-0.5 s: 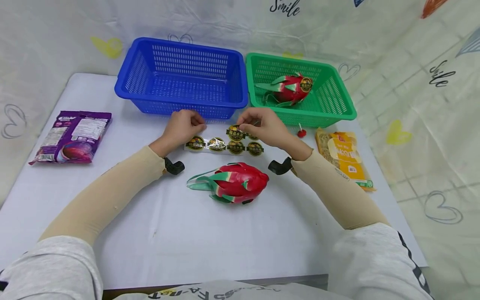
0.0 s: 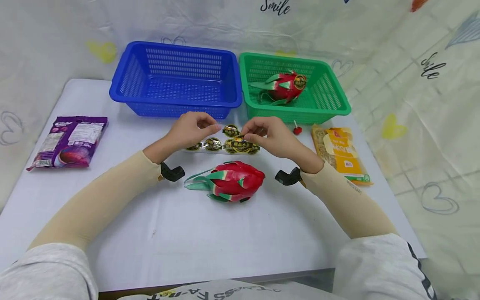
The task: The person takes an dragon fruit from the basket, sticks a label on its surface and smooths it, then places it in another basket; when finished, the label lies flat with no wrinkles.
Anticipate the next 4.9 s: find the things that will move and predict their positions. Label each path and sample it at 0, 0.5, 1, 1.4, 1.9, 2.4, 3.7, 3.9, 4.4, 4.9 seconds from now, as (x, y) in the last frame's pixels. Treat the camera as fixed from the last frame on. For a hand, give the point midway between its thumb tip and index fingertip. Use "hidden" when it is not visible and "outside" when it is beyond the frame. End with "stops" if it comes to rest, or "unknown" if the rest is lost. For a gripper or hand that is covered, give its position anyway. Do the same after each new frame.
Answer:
round gold and black sticker label: (239, 145) (246, 157) (246, 165) (245, 167) (246, 170) stops
left hand: (224, 129) (244, 157) (242, 165) (242, 169) (239, 167) (241, 166) (241, 177) (240, 178) (246, 173) (242, 176)
right hand: (249, 138) (254, 149) (260, 164) (258, 167) (256, 168) (260, 169) (260, 173) (260, 172) (264, 171) (295, 146)

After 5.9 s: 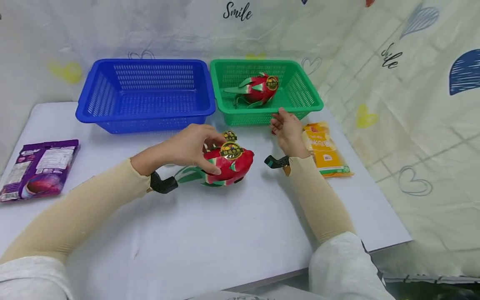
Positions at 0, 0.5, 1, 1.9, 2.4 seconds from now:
red dragon fruit with green leaves: (225, 165) (249, 102) (269, 88) (269, 98) (267, 102)
round gold and black sticker label: (231, 151) (253, 86) (275, 74) (273, 90) (271, 96)
left hand: (230, 159) (253, 96) (275, 80) (274, 93) (271, 104)

